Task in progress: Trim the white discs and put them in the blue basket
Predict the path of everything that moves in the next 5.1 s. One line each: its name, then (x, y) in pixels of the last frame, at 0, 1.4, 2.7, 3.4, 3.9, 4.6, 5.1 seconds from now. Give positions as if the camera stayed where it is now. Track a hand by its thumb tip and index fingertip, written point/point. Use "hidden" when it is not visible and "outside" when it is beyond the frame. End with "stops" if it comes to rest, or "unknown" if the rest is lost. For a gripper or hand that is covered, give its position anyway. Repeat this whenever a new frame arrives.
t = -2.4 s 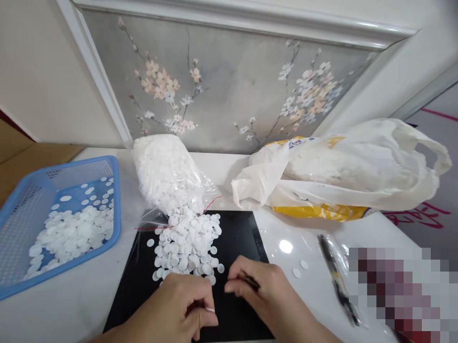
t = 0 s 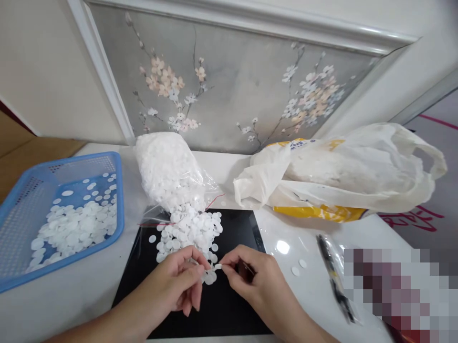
metal thread snips: (247, 271) (244, 279) hidden (246, 275) (252, 269) (249, 291) (243, 272)
handful of white discs: hidden hidden hidden (175, 314) (187, 303) (189, 298) (162, 260)
white disc: hidden (225, 271) (222, 273) (225, 264) (222, 272) (212, 297) hidden
left hand: (209, 261)/(209, 273) (215, 272)/(213, 284) (202, 263)/(208, 277) (210, 271)/(211, 301) (213, 279)/(221, 276) (208, 260)/(222, 269) (181, 232)/(187, 234)
right hand: (225, 265)/(224, 274) (233, 274)/(227, 280) (229, 274)/(225, 283) (234, 267)/(229, 276) (224, 264)/(228, 278) (217, 288)/(214, 288) (225, 266)/(218, 266)

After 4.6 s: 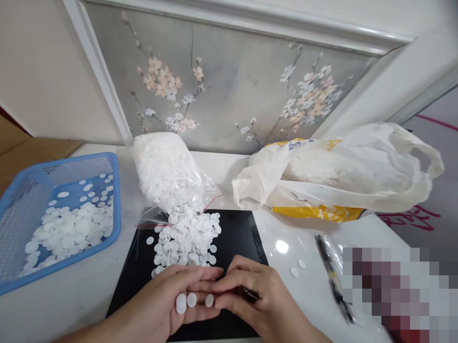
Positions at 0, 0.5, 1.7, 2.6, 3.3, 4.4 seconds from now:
metal thread snips: (248, 293) (242, 274) (241, 288) (236, 274) (251, 263) (247, 270)
handful of white discs: (186, 302) (159, 263) (180, 292) hidden hidden hidden
left hand: (206, 263)/(220, 271) (178, 234)/(185, 236) (200, 257)/(212, 259) (192, 267)/(193, 271) (201, 266)/(204, 273) (207, 254)/(209, 268)
right hand: (215, 291)/(213, 290) (224, 268)/(217, 268) (213, 276)/(210, 279) (218, 270)/(214, 279) (222, 257)/(232, 266) (216, 258)/(220, 273)

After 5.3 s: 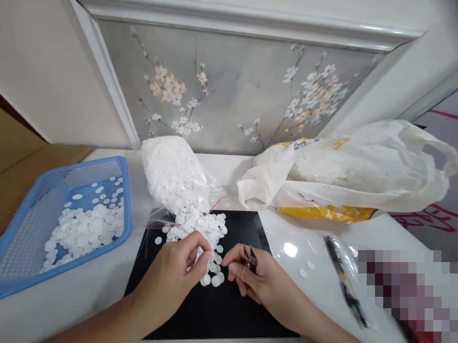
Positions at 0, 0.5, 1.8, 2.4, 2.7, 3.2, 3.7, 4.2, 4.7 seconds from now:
metal thread snips: (250, 259) (242, 284) (255, 260) (245, 274) (240, 280) (251, 259) (257, 260) (255, 266) (257, 265)
handful of white discs: hidden (181, 259) hidden hidden hidden hidden hidden (191, 291) (193, 286)
left hand: (206, 251)/(205, 263) (209, 250)/(201, 259) (224, 262)/(208, 284) (203, 246)/(192, 278) (203, 278)/(210, 289) (206, 275)/(211, 280) (211, 265)/(209, 279) (217, 260)/(213, 276) (212, 250)/(211, 279)
right hand: (227, 263)/(226, 269) (228, 279)/(220, 289) (233, 264)/(234, 263) (228, 280)/(224, 287) (234, 276)/(230, 285) (236, 266)/(240, 267) (236, 259)/(236, 261) (232, 260)/(239, 264) (235, 258)/(241, 258)

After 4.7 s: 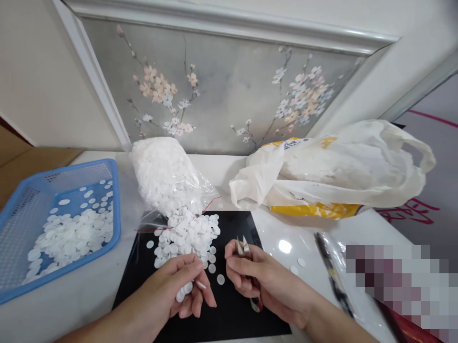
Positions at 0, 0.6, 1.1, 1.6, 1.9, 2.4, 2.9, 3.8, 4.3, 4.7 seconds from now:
metal thread snips: (248, 267) (236, 265) (230, 265) (237, 271) (237, 277) (242, 289) (244, 291) (309, 267) (267, 276) (229, 284)
handful of white discs: (184, 292) (192, 269) hidden hidden hidden hidden (187, 301) hidden hidden hidden
white disc: (220, 279) (220, 279) (219, 277) (212, 285) (211, 289) (211, 296) (210, 295) hidden hidden hidden
left hand: (204, 254)/(202, 283) (211, 265)/(208, 279) (210, 271)/(210, 281) (216, 279)/(208, 291) (219, 270)/(202, 291) (225, 289)/(204, 309) (221, 289)/(208, 313) (191, 253)/(186, 270) (198, 280)/(196, 294) (198, 275)/(198, 289)
right hand: (226, 261)/(233, 260) (226, 282)/(222, 273) (223, 273)/(224, 274) (208, 274)/(222, 284) (204, 283)/(217, 296) (206, 293)/(222, 305) (211, 292)/(226, 306) (298, 267)/(313, 279) (218, 272)/(212, 277) (227, 268)/(218, 276)

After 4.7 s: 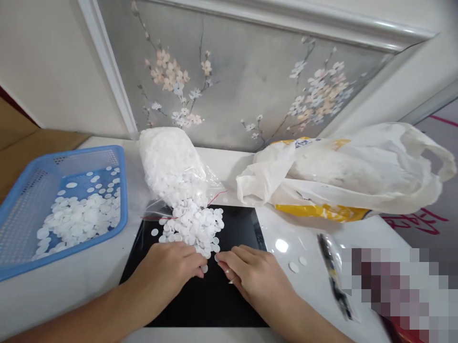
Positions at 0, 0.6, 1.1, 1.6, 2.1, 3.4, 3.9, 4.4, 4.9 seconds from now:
metal thread snips: (230, 274) (231, 263) (249, 252) (250, 260) (246, 259) (249, 255) stops
handful of white discs: hidden hidden hidden hidden (183, 266) hidden hidden hidden (185, 280)
white disc: hidden (220, 256) (221, 264) (226, 261) (223, 265) hidden hidden hidden hidden
white disc: hidden hidden hidden hidden hidden (226, 251) (224, 257) (222, 265) (218, 265)
left hand: (199, 264)/(199, 276) (201, 242)/(193, 257) (217, 253)/(204, 271) (215, 258)/(204, 268) (198, 251)/(194, 264) (189, 255)/(189, 259) (210, 250)/(200, 264) (217, 253)/(206, 262) (216, 255)/(205, 269)
right hand: (229, 260)/(219, 266) (229, 258)/(223, 262) (222, 252)/(230, 264) (224, 251)/(230, 257) (223, 257)/(224, 260) (225, 239)/(233, 253) (224, 243)/(232, 258) (223, 247)/(230, 261) (218, 257)/(212, 259)

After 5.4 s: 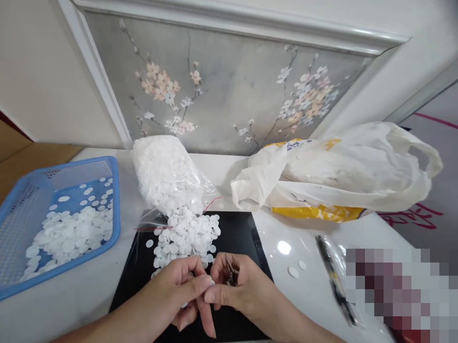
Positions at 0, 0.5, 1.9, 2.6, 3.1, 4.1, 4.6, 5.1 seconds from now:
metal thread snips: (231, 273) (239, 268) (235, 270) (240, 270) (237, 281) (240, 269) (241, 263) (238, 263)
handful of white discs: (185, 303) (181, 300) (184, 278) (180, 279) hidden hidden (178, 290) (181, 296)
left hand: (218, 267)/(207, 290) (212, 266)/(207, 286) (209, 277)/(209, 273) (208, 275)/(208, 277) (208, 271)/(201, 278) (201, 285)/(201, 301) (207, 261)/(194, 278) (208, 282)/(202, 283)
right hand: (202, 296)/(219, 288) (211, 269)/(216, 282) (223, 273)/(218, 272) (218, 265)/(215, 275) (208, 279)/(205, 288) (226, 268)/(218, 272) (214, 265)/(225, 274) (217, 263)/(231, 278)

